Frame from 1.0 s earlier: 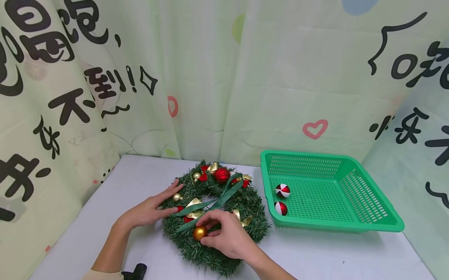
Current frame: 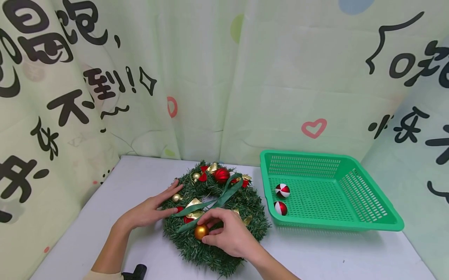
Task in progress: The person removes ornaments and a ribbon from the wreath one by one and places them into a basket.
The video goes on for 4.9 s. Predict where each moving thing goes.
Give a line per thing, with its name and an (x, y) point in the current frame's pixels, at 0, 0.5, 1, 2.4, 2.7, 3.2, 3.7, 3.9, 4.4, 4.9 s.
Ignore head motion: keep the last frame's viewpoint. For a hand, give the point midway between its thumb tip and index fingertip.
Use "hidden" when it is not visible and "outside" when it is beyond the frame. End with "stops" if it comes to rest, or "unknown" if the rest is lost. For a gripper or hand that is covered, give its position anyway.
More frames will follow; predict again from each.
large gold ball ornament: (201, 232) (203, 230) (205, 226) (212, 219) (214, 216) (217, 213) (220, 210) (222, 208) (225, 204) (229, 202)
right hand: (206, 230) (208, 228) (209, 226) (217, 217) (219, 215) (222, 212) (225, 209) (227, 207) (230, 204) (234, 201)

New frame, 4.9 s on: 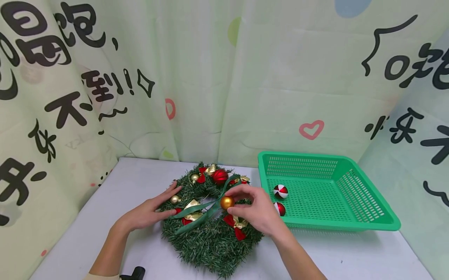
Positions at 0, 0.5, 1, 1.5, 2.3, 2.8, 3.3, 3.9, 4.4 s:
large gold ball ornament: (227, 203) (231, 199) (236, 196) (244, 190) (258, 183) (267, 181) (274, 180) (276, 186) (276, 191)
right hand: (232, 202) (236, 199) (241, 196) (249, 190) (263, 182) (272, 178) (280, 178) (280, 184) (279, 189)

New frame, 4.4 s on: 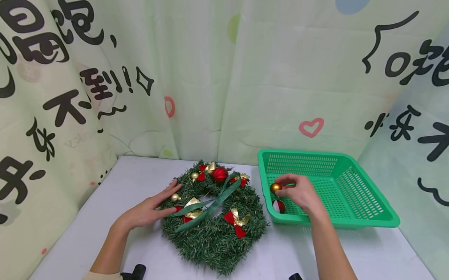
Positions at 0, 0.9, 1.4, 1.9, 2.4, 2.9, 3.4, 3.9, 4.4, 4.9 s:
right hand: (279, 186) (280, 189) (280, 189) (279, 186) (278, 178) (269, 175) (257, 172) (248, 165) (240, 158) (231, 158)

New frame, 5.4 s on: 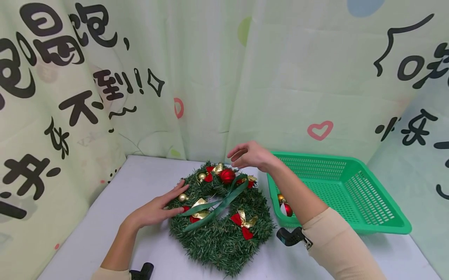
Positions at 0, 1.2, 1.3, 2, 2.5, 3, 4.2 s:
red ribbed ball ornament: (227, 176) (226, 176) (226, 176) (226, 176) (226, 175) (226, 173) (230, 165)
right hand: (236, 161) (234, 171) (233, 172) (232, 175) (232, 174) (233, 171) (236, 162)

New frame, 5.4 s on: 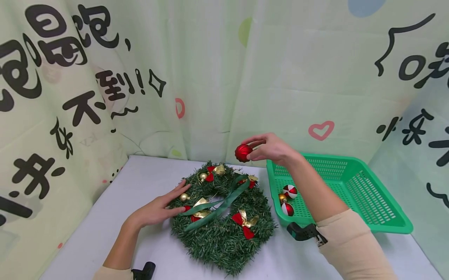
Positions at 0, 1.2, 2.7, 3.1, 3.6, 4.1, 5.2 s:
red ribbed ball ornament: (243, 153) (269, 151) (284, 165) (282, 171) (282, 176) (281, 178) (283, 180)
right hand: (251, 151) (275, 148) (289, 162) (288, 167) (286, 172) (285, 174) (287, 169)

